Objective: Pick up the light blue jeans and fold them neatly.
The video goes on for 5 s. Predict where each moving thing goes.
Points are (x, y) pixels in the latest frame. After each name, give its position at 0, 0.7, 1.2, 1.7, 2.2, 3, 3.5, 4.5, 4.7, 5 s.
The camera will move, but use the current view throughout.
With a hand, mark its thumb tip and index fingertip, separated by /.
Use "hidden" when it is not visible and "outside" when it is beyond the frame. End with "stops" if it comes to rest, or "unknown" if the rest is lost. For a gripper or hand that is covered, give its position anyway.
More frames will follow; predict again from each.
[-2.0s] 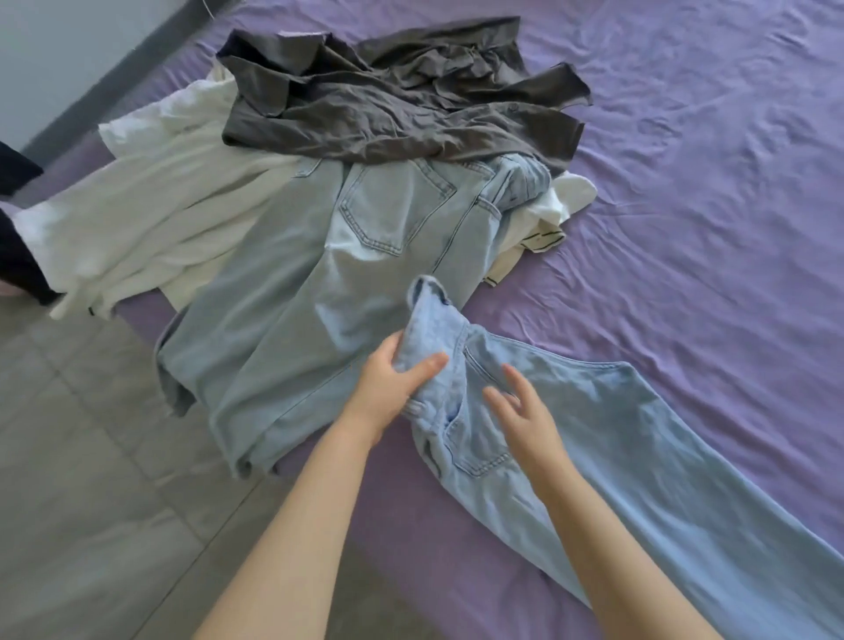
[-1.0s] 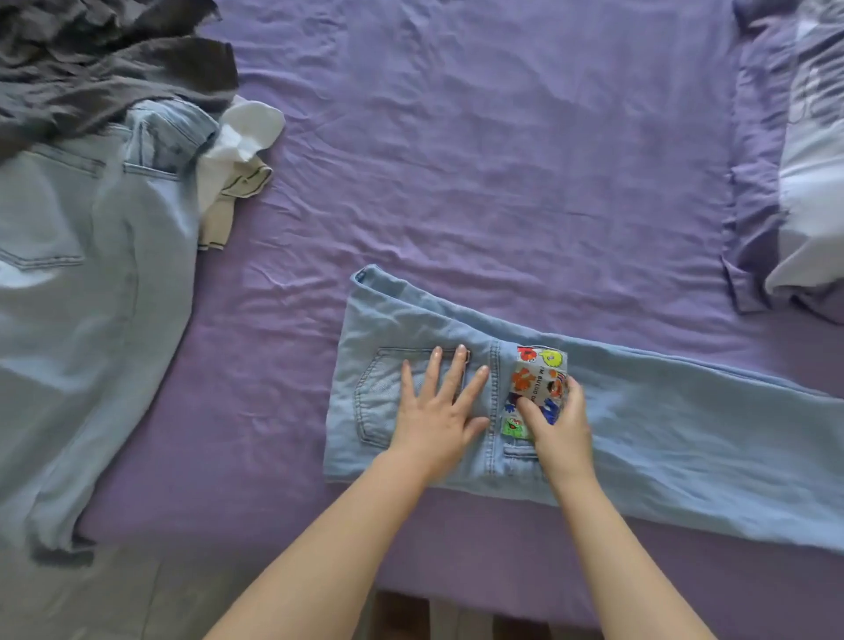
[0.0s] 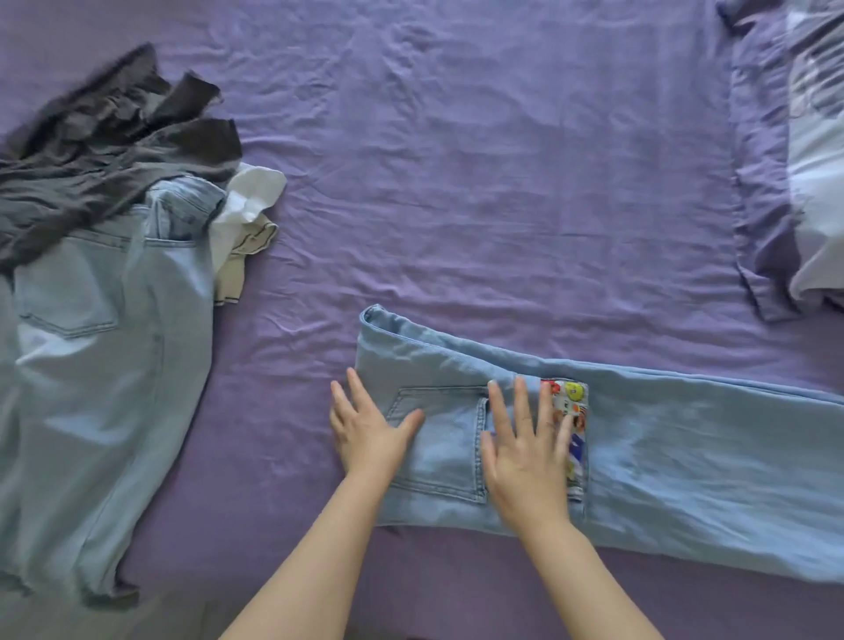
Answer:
light blue jeans with colorful patch: (600, 449) (716, 502) outside (809, 477) (806, 482) (829, 495) (839, 504) (809, 489) (792, 478) (783, 481)
left hand: (420, 410)/(349, 370) (477, 347)/(534, 359) outside (806, 507)/(814, 450) (762, 468)/(748, 407) (668, 389)/(673, 359) (681, 379)/(669, 342) (676, 522)/(668, 539) (704, 501)/(665, 475) (688, 458)/(660, 442)
right hand: (484, 436)/(495, 389) (485, 432)/(524, 347) outside outside outside (653, 550)/(664, 551) (675, 580)/(690, 573) outside outside outside

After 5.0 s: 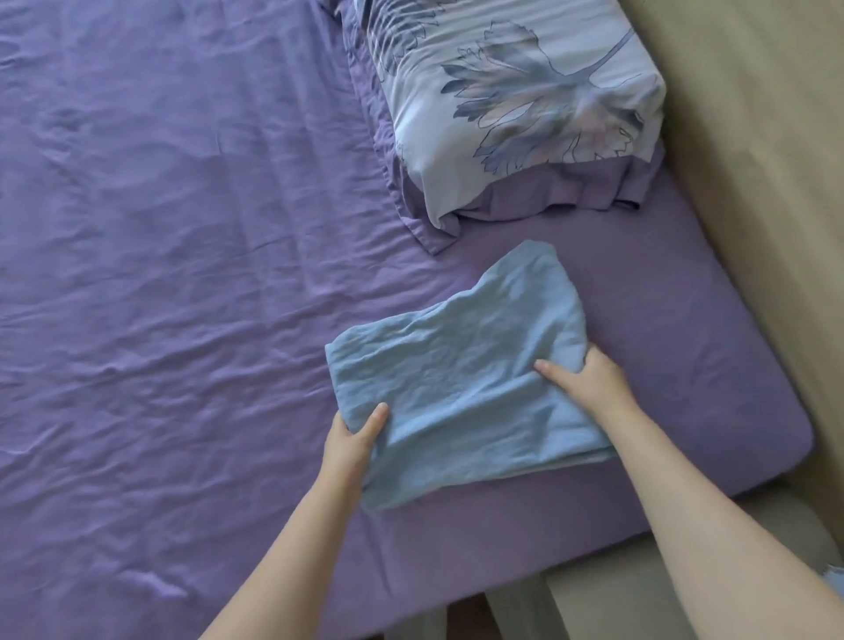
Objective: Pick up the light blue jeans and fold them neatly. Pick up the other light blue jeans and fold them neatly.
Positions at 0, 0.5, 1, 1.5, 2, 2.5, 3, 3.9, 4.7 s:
light blue jeans with colorful patch: (472, 383) (516, 353) (565, 335) (571, 339) (514, 366) stops
left hand: (385, 401)/(374, 396) (421, 375)/(415, 364) (501, 391)/(477, 379) (461, 445)/(452, 455) (182, 596)/(185, 562) outside outside outside outside
right hand: (536, 361)/(566, 343) (598, 334)/(605, 309) (581, 348)/(605, 305) (505, 401)/(534, 345) (253, 532)/(260, 484) outside outside outside outside

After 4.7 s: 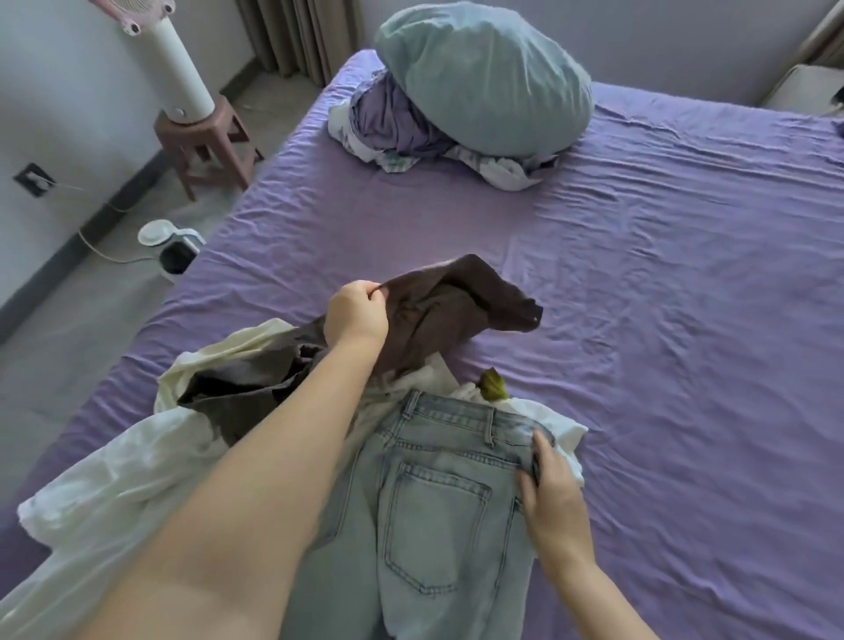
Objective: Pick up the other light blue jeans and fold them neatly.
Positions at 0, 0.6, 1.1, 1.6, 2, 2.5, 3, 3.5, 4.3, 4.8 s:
pale blue wide-leg jeans: (422, 554) outside hidden hidden hidden hidden hidden hidden hidden hidden
left hand: (379, 287)/(379, 285) (538, 558)/(535, 556) unknown
right hand: (521, 472)/(532, 431) (536, 623)/(526, 587) outside unknown

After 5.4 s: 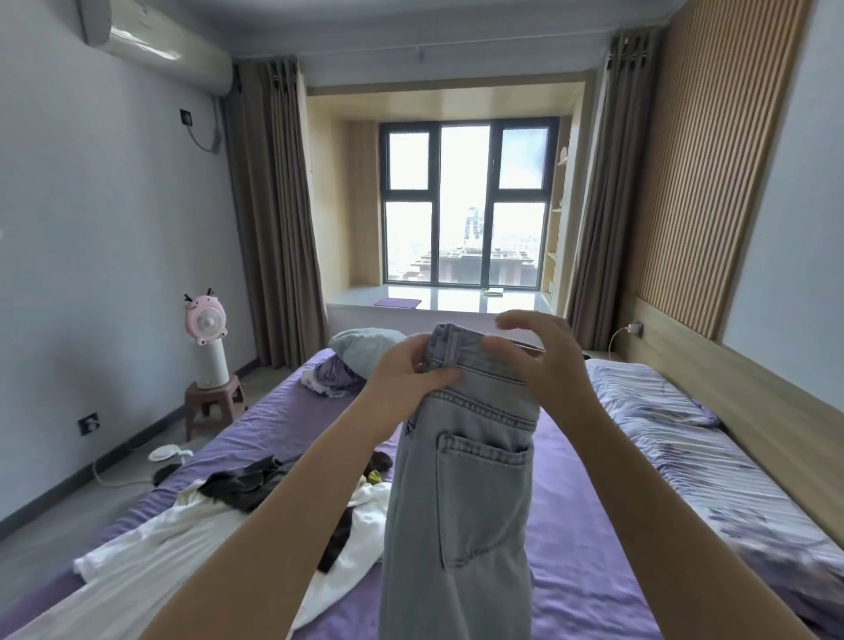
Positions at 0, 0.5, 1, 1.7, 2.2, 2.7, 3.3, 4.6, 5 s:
pale blue wide-leg jeans: (459, 528) (422, 519) (423, 566) (464, 504) (537, 473) (481, 599) (423, 605) outside (451, 634)
left hand: (455, 373)/(453, 347) (392, 352)/(393, 327) (436, 440)/(454, 396) (419, 401)/(402, 385) (416, 469)/(418, 456) (386, 562)/(358, 564) (336, 587)/(319, 583) (427, 607)/(439, 595) (490, 588)/(490, 575)
right hand: (483, 341)/(492, 321) (466, 414)/(468, 397) (411, 437)/(423, 431) (482, 497)/(495, 495) (514, 428)/(513, 436) (452, 568)/(458, 567) (408, 570)/(419, 573) (487, 597)/(499, 585) (549, 606)/(557, 609)

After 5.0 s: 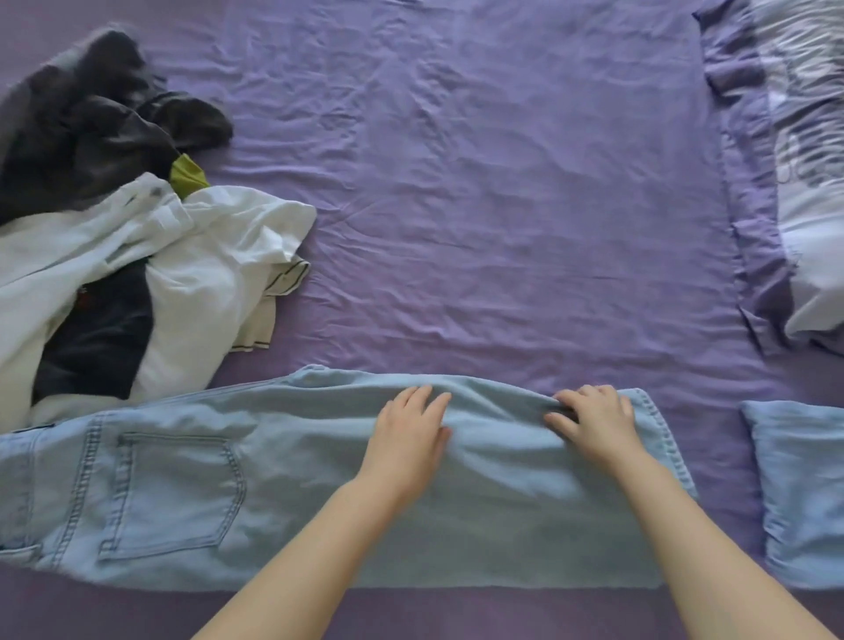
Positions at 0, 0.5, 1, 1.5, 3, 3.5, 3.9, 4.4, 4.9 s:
pale blue wide-leg jeans: (376, 482) (384, 501) (285, 473) (308, 485) (396, 419) (523, 458) (515, 462) (500, 420) (406, 459)
left hand: (446, 417)/(447, 381) (496, 417)/(492, 428) (159, 429)/(139, 419) (325, 410)/(348, 384) (615, 404)/(594, 383) (658, 319)/(655, 315) (638, 381)/(628, 359) (631, 359)/(638, 340) (520, 486)/(540, 445)
right hand: (544, 410)/(552, 399) (510, 462)/(552, 380) (258, 504)/(242, 467) (421, 429)/(428, 390) (632, 422)/(668, 382) (679, 439)/(687, 456) (666, 486)/(688, 497) (662, 491)/(683, 491) (579, 497)/(591, 448)

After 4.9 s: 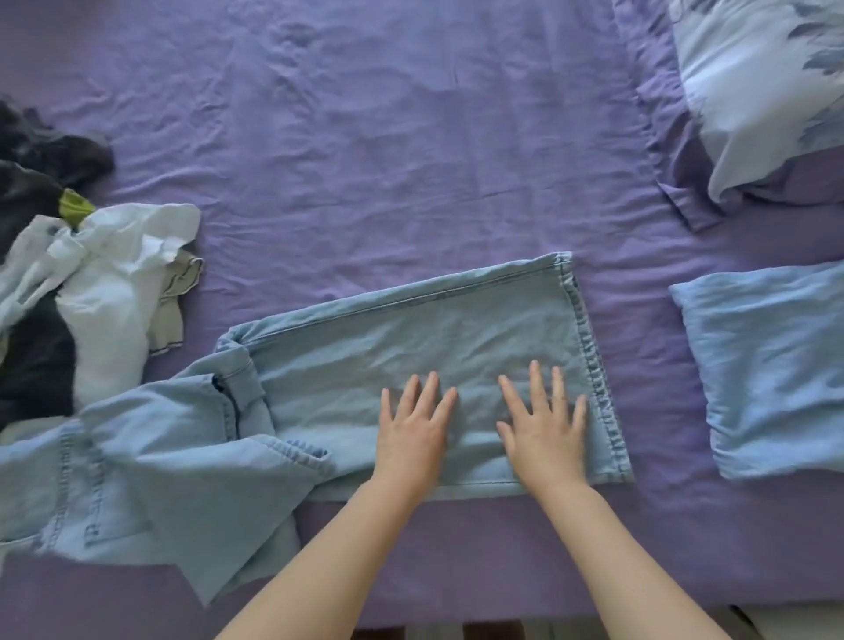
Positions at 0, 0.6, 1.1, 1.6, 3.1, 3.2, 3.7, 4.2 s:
pale blue wide-leg jeans: (303, 422) (322, 431) (278, 442) (299, 434) (345, 418) (320, 421) (284, 430) (288, 409)
left hand: (434, 427)/(449, 383) (200, 444)/(204, 423) (183, 376)/(186, 367) (384, 262)/(386, 250) (310, 383)/(316, 341) (277, 366)/(276, 336) (228, 344)/(233, 327) (217, 306)/(221, 300)
right hand: (496, 426)/(503, 375) (251, 475)/(283, 438) (309, 461)/(302, 452) (500, 404)/(497, 406) (393, 388)/(391, 340) (351, 389)/(342, 342) (244, 340)/(257, 331) (295, 301)/(295, 303)

